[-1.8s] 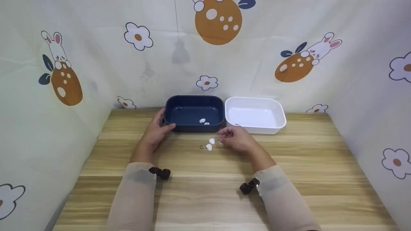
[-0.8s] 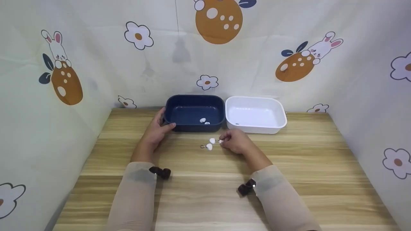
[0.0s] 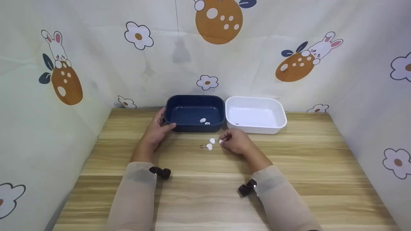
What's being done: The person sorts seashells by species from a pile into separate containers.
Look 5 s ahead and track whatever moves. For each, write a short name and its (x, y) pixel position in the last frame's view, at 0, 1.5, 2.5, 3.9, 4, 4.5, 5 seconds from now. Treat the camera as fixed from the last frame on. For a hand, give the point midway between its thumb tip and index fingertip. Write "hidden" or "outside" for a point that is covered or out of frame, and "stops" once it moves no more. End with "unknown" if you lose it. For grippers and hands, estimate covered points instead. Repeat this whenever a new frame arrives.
small white and brown seashell: (220, 141) (223, 134) (246, 117) hidden hidden hidden hidden
right hand: (219, 144) (222, 136) (244, 118) (223, 126) (221, 127) (212, 137) (209, 142)

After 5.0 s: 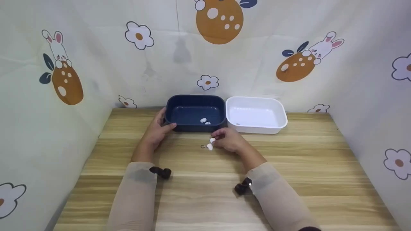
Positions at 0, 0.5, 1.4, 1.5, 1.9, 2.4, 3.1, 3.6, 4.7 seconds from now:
white clam shell: (213, 140) (213, 140) (213, 141) (213, 141) (214, 138) (212, 121) (160, 200) stops
right hand: (210, 143) (211, 144) (211, 144) (211, 144) (212, 142) (211, 123) (210, 122) (211, 126) (210, 143)

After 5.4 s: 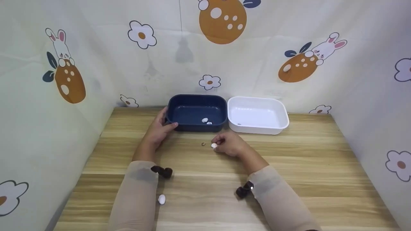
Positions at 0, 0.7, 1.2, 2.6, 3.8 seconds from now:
white clam shell: (214, 146) (214, 144) (216, 134) (212, 123) (212, 123)
right hand: (211, 149) (211, 148) (214, 138) (209, 119) (201, 141)

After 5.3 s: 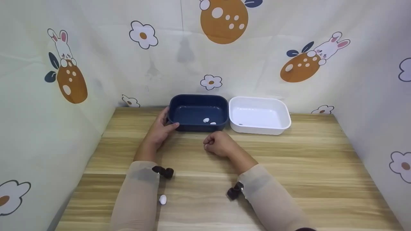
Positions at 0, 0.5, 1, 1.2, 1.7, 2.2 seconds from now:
small brown seashell: (205, 145) (205, 144) (206, 144) (207, 140) (235, 120) (250, 116)
right hand: (202, 148) (202, 146) (204, 145) (206, 143) (232, 122) (247, 118)

